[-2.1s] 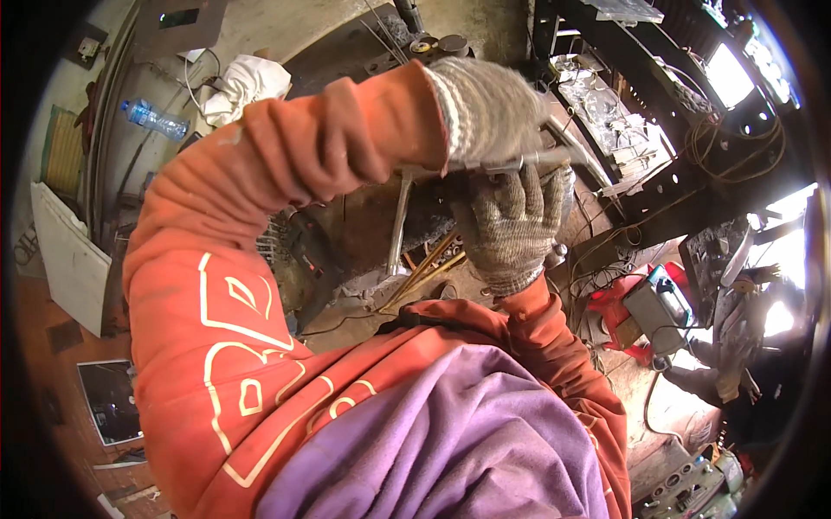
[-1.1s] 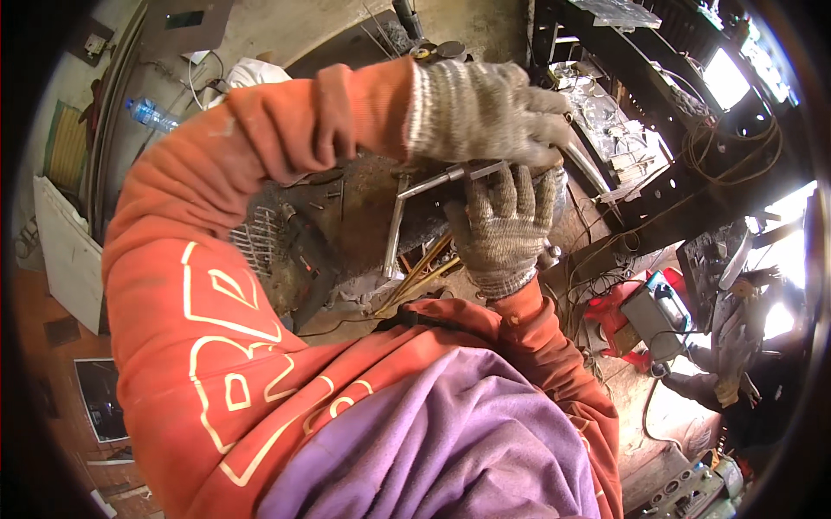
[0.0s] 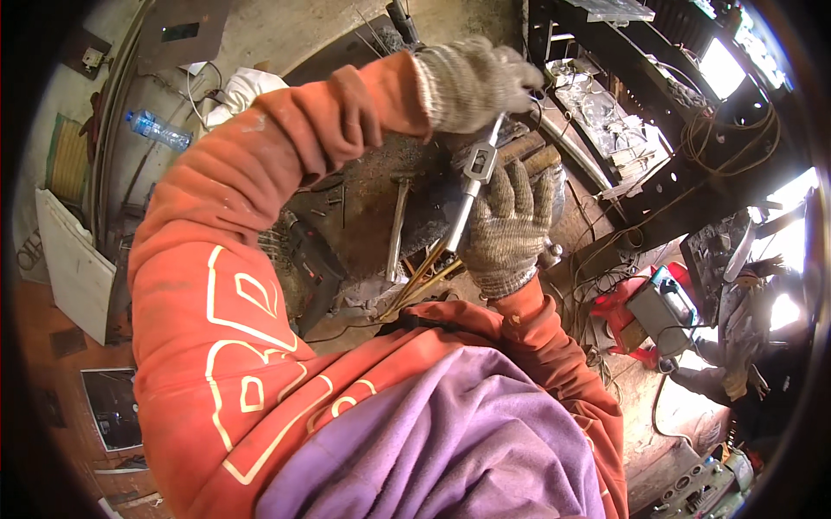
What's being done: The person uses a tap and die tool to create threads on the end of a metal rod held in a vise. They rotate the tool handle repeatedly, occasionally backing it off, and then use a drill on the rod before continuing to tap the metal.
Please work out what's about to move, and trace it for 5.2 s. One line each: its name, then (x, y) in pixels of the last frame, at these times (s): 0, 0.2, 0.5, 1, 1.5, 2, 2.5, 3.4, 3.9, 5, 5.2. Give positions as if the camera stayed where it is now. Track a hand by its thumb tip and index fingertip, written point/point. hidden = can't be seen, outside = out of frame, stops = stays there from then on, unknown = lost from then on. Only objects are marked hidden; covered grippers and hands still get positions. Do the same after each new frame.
steel tap wrench with tap: (480, 162) (484, 163) (501, 169) (491, 153) (481, 164) (480, 165) (479, 176) (481, 174) (511, 158) (423, 153) (359, 202)
left hand: (498, 108)/(524, 101) (407, 156)/(410, 153) (467, 229)/(491, 217) (484, 171)/(512, 120) (496, 148)/(520, 120) (492, 163)/(533, 150) (495, 158)/(545, 150) (506, 148)/(539, 131) (507, 170)/(512, 148) (462, 154)/(432, 151) (380, 184)/(365, 200)
right hand: (461, 210)/(470, 177) (460, 211)/(469, 178) (459, 217)/(469, 181) (458, 213)/(471, 190) (459, 212)/(469, 179) (460, 208)/(472, 178) (464, 206)/(473, 176) (465, 210)/(477, 175) (472, 203)/(484, 182) (441, 229)/(450, 193) (503, 270)/(525, 237)

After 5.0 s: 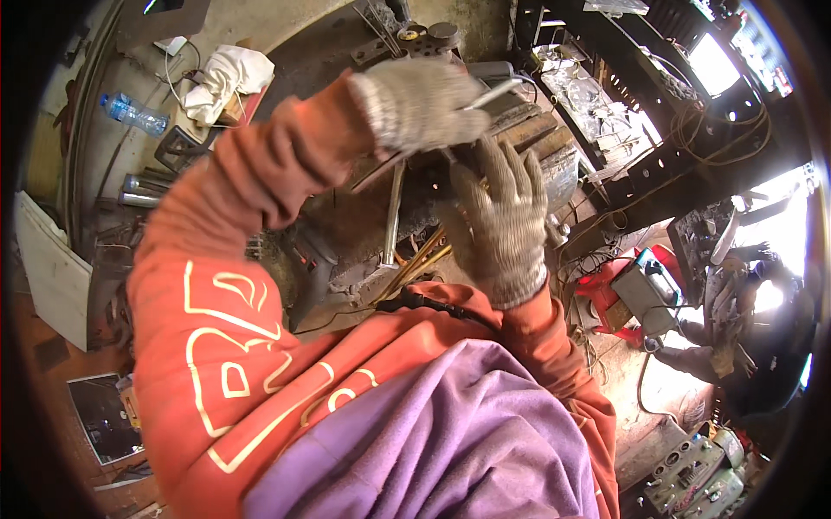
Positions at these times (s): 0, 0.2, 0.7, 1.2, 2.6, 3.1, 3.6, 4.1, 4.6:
steel tap wrench with tap: (435, 127) (355, 181) (333, 211) (343, 217) stops
brass rod frame: (422, 257) (422, 257) (422, 257) (462, 221) (446, 273) (414, 328) (426, 333) (506, 324) (513, 313)
steel vise handle: (561, 234) (546, 244) (521, 261) (575, 235) (557, 231) stops
left hand: (477, 130)/(442, 126) (379, 161)/(361, 179) (350, 191)/(330, 188) (466, 244)/(460, 238) (444, 308)/(439, 310) (441, 387)/(434, 378) (409, 343)/(409, 340) (503, 306)/(506, 310) (519, 283)/(524, 293)
right hand: (452, 208)/(466, 170) (516, 250)/(543, 216) (563, 233)/(564, 226) (633, 178)/(625, 182) (461, 318)/(452, 289) (480, 309)/(484, 294) (502, 321)/(504, 310) (536, 380)/(538, 386) (522, 364)/(523, 367)

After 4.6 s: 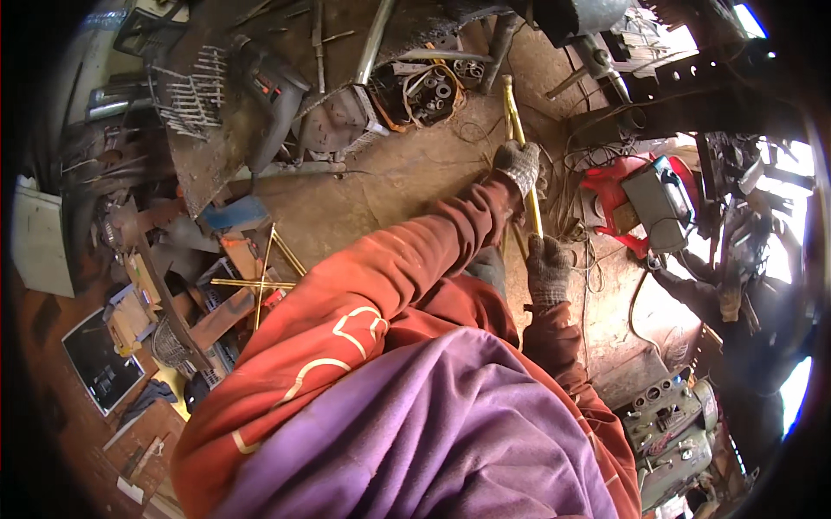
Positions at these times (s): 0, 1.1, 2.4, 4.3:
brass rod frame: (525, 175) (513, 133) (471, 61) (499, 18)
left hand: (533, 141)/(537, 155) (518, 105)/(511, 135) (460, 116)/(465, 74) (483, 36)/(489, 50)
right hand: (530, 240)/(530, 245) (434, 201)/(430, 189) outside outside

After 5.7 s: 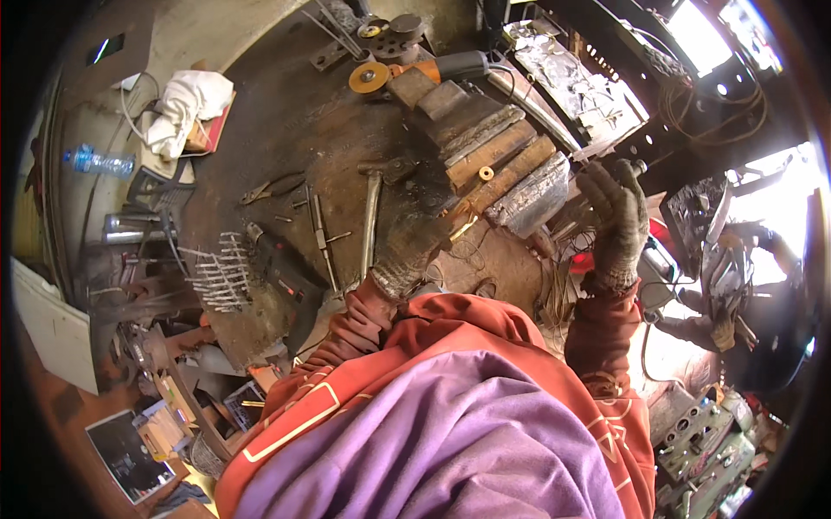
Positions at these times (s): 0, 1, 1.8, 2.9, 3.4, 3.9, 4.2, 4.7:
steel tap wrench with tap: (321, 239) (321, 239) (321, 239) (441, 207) (442, 189) (418, 137) (319, 143) (430, 188)
brass rod frame: (454, 227) (424, 244) stops
steel vise handle: (582, 223) (566, 222) (559, 229) stops
left hand: (441, 239)/(448, 216) (391, 215)/(391, 206) (294, 211)/(296, 212) (508, 154)/(519, 102) (478, 158)/(471, 127) (523, 121)/(508, 115) (471, 79)/(465, 56) (537, 202)/(501, 146)
right hand: (616, 188)/(616, 158) (571, 143)/(575, 127) (574, 135)/(585, 125) (509, 133)/(511, 97) (515, 149)/(509, 153) (503, 178)/(506, 179) (505, 129)/(507, 122) (408, 149)/(421, 122)

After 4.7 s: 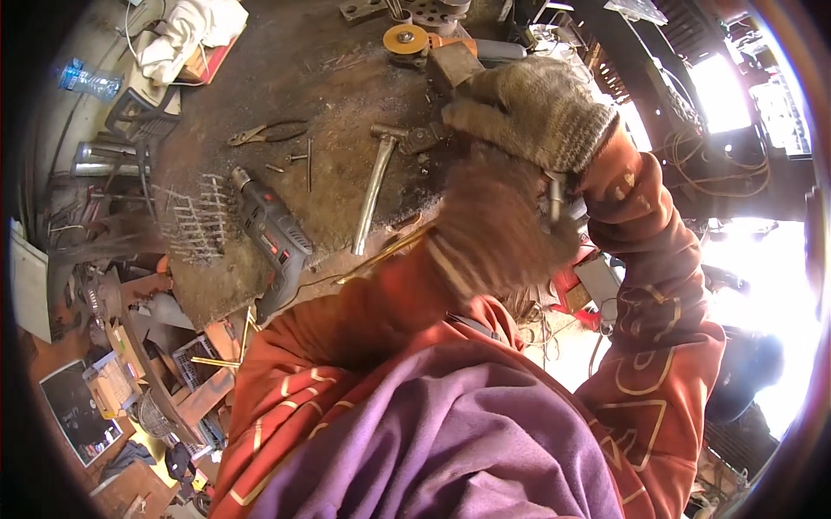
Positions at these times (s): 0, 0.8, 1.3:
steel tap wrench with tap: (552, 182) (535, 175) (530, 133)
left hand: (575, 210)/(552, 148) (506, 172)/(511, 144) (561, 78)/(556, 91)
right hand: (464, 123)/(476, 100) (533, 166)/(545, 169) (543, 134)/(529, 159)

